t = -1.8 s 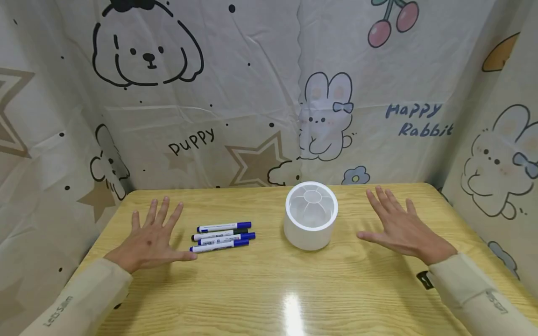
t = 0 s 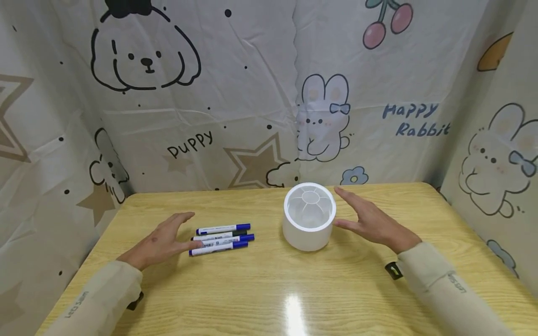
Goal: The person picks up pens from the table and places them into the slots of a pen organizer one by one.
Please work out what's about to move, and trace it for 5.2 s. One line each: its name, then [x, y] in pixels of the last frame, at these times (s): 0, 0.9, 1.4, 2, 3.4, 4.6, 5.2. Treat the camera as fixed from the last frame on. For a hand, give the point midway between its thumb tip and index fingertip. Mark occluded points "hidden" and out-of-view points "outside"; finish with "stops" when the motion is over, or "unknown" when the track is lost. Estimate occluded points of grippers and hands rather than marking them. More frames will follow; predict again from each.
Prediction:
white marker with blue cap: [223, 229] [223, 229] [224, 228] [224, 226] [244, 186] [274, 173] [288, 175]
left hand: [200, 225] [201, 225] [203, 228] [204, 226] [220, 181] [249, 167] [266, 166]

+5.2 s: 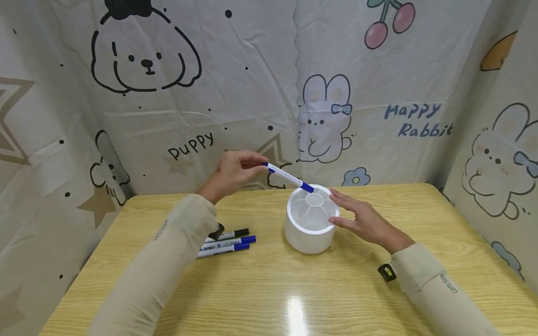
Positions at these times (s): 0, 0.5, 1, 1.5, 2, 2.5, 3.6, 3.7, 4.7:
white marker with blue cap: [289, 177] [296, 178] [304, 185] stops
white marker with black cap: [225, 236] [225, 236] [225, 236] [225, 236] [225, 236] [225, 236] [219, 235] [219, 235] [224, 223]
left hand: [267, 168] [280, 165] [283, 168] [250, 187] [233, 200] [215, 213] [202, 238] [201, 239] [207, 218]

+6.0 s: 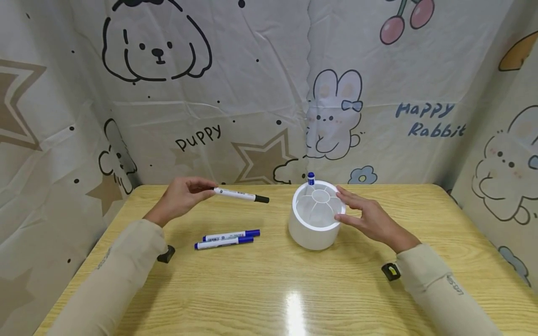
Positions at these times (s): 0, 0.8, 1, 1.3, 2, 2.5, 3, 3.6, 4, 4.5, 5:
white marker with black cap: [241, 195] [252, 186] [256, 184] [263, 181] [275, 182] [284, 183] [286, 186] [291, 188] [293, 189] [300, 191] [300, 191]
left hand: [218, 190] [227, 180] [232, 177] [239, 174] [252, 172] [263, 171] [271, 171] [280, 172] [285, 171] [282, 177] [249, 198]

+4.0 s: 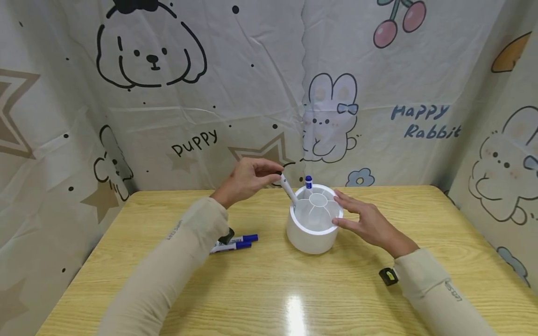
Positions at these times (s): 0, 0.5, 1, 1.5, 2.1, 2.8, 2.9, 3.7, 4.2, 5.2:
white marker with blue cap: [236, 239] [236, 239] [236, 239] [236, 239] [236, 239] [229, 240] [229, 240] [229, 239] [228, 232] [230, 221]
left hand: [281, 174] [279, 181] [246, 202] [225, 216] [211, 231] [210, 239] [209, 240] [209, 240] [208, 224] [217, 204]

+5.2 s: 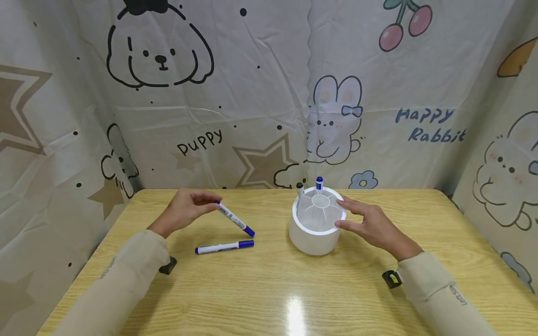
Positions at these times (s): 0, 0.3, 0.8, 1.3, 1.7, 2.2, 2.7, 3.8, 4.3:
white marker with blue cap: [235, 219] [239, 217] [245, 213] [249, 206] [254, 201] [263, 199] [270, 195] [286, 201] [290, 203]
left hand: [221, 203] [223, 200] [228, 197] [230, 191] [233, 186] [241, 183] [248, 179] [270, 186] [279, 187]

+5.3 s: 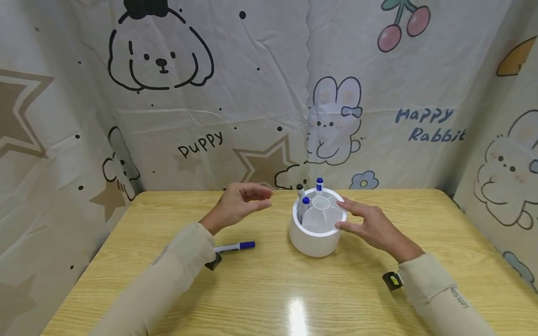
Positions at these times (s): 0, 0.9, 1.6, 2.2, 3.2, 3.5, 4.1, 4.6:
white marker with blue cap: [227, 248] [227, 248] [227, 248] [227, 248] [226, 247] [228, 245] [231, 233] [232, 228]
left hand: [270, 198] [231, 224] [209, 236] [207, 243] [207, 249] [208, 244] [212, 226] [217, 216]

